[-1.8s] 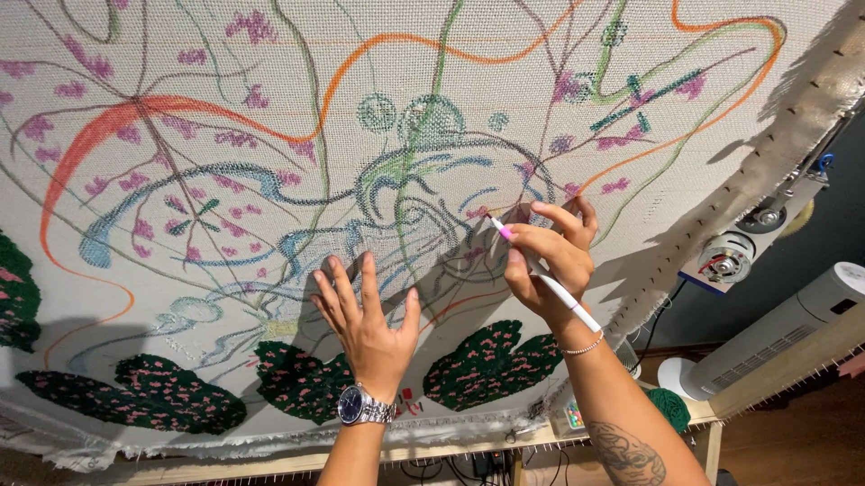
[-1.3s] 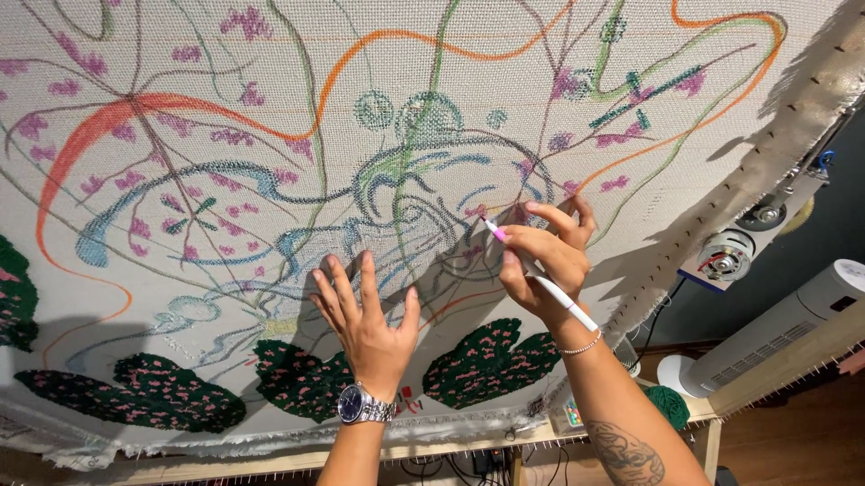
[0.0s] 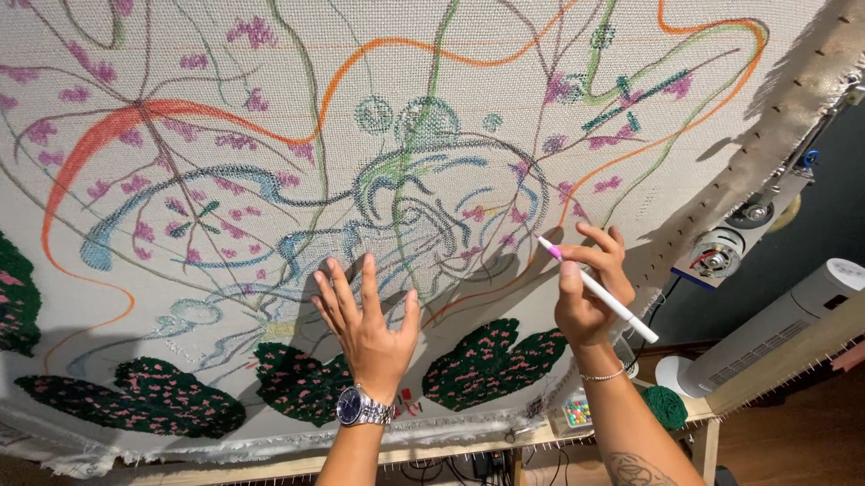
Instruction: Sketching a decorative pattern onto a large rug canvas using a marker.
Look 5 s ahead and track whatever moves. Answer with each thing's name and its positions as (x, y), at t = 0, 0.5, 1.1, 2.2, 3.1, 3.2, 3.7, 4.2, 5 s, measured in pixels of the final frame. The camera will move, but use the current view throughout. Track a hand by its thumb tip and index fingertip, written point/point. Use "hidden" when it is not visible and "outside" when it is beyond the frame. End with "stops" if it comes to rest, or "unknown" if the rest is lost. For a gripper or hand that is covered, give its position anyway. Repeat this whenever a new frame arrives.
white marker with pink band: (596, 289) (627, 284) (585, 266) (590, 198) (573, 130) (575, 128) (586, 120) (587, 120) (579, 125)
left hand: (413, 295)/(368, 256) (433, 270)/(408, 226) (410, 243)/(401, 198) (421, 180)/(401, 127) (442, 149)/(415, 95) (441, 145)/(414, 91) (438, 126)/(408, 65) (431, 126)/(398, 68) (427, 125)/(393, 65)
right hand: (568, 261)/(567, 251) (605, 257)/(610, 242) (561, 245)/(559, 227) (560, 178)/(562, 164) (529, 113)/(526, 95) (531, 109)/(527, 92) (536, 98)/(535, 77) (538, 97)/(534, 78) (534, 102)/(530, 90)

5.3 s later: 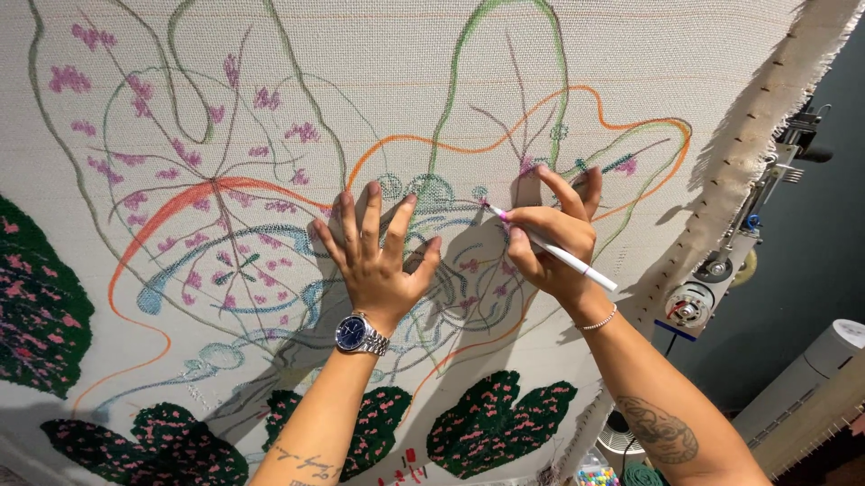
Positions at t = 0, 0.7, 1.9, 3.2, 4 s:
left hand: (436, 240)/(413, 201) (437, 241)/(413, 201) (467, 254)/(465, 209) stops

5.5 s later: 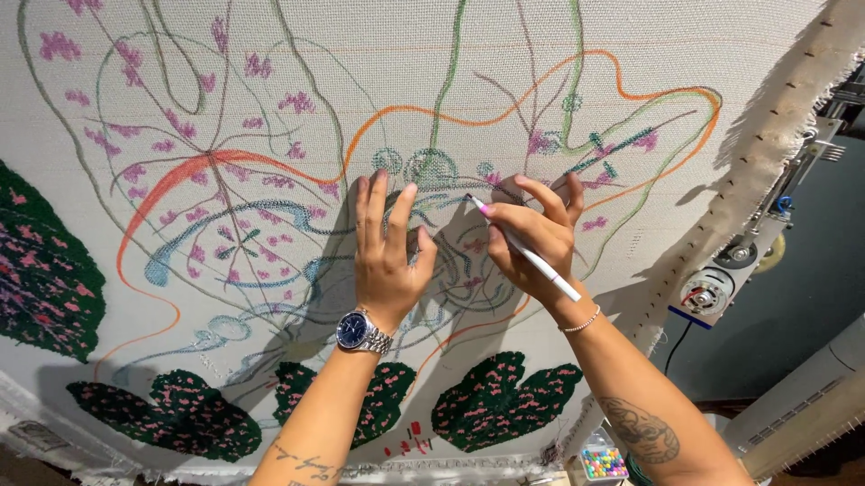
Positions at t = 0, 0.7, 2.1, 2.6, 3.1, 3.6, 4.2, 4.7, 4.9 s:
white marker with pink band: (526, 250) (525, 251) (519, 251) (518, 250) (523, 254) (531, 253) (532, 253) (541, 272) (534, 284)
right hand: (491, 226)/(491, 214) (492, 226)/(492, 214) (484, 228)/(484, 214) (486, 230)/(484, 214) (491, 230)/(487, 218) (496, 231)/(495, 217) (498, 229)/(497, 216) (511, 250)/(508, 237) (501, 260)/(498, 249)

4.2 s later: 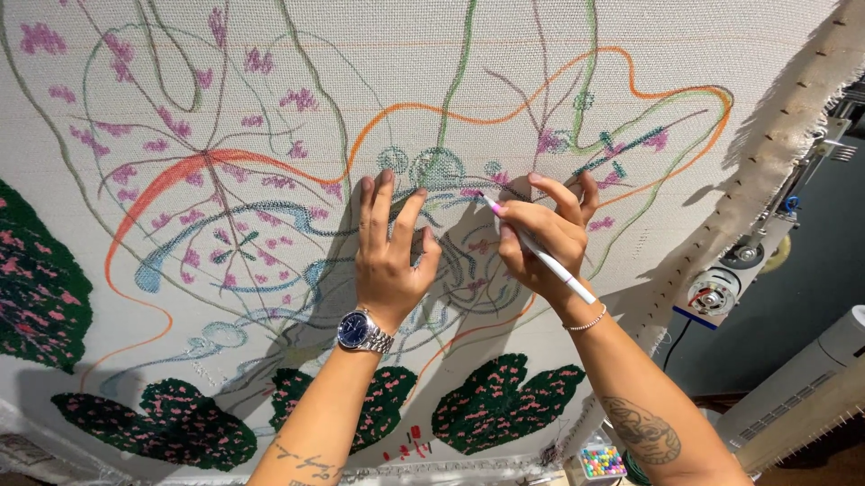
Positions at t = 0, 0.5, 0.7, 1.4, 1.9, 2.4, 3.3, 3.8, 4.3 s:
white marker with pink band: (538, 250) (547, 269) (539, 282) (525, 275) stops
left hand: (426, 229)/(421, 193) (424, 229)/(419, 191) (414, 226)/(419, 192) (405, 224)/(412, 194) (409, 224)/(391, 187) stops
right hand: (504, 226)/(503, 213) (516, 246)/(513, 233) (505, 257)/(503, 245) (493, 250)/(490, 241) (493, 250)/(492, 241) (487, 252)/(481, 243) stops

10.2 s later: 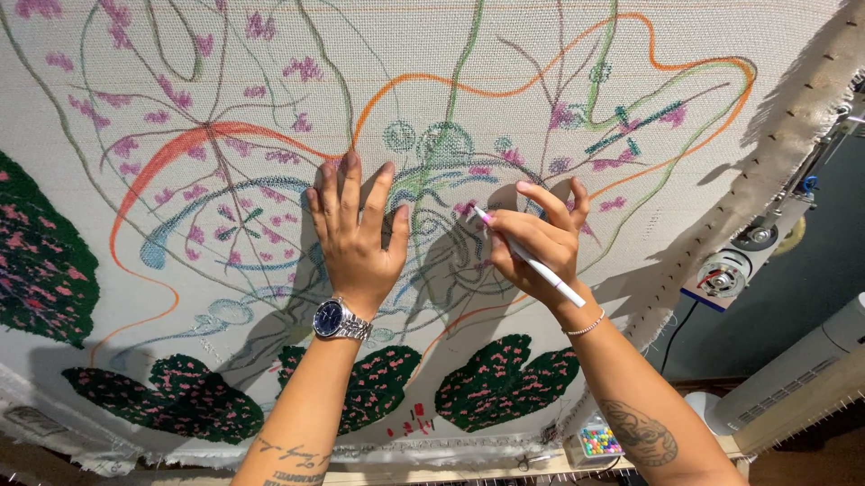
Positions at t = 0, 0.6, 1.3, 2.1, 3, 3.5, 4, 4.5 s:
white marker with pink band: (528, 257) (532, 255) (533, 258) (533, 256) (598, 258) (567, 273) (515, 313) (495, 299)
left hand: (405, 209)/(389, 170) (404, 209)/(388, 171) (403, 209)/(387, 169) (403, 209)/(385, 170) (434, 233)/(393, 178) (441, 240)/(392, 178) (423, 249)/(387, 200) (418, 250)/(387, 203)
right hand: (494, 232)/(489, 221) (499, 230)/(496, 221) (498, 234)/(494, 223) (498, 232)/(495, 221) (567, 224)/(570, 212) (535, 243)/(536, 236) (490, 291)/(483, 279) (470, 279)/(463, 269)

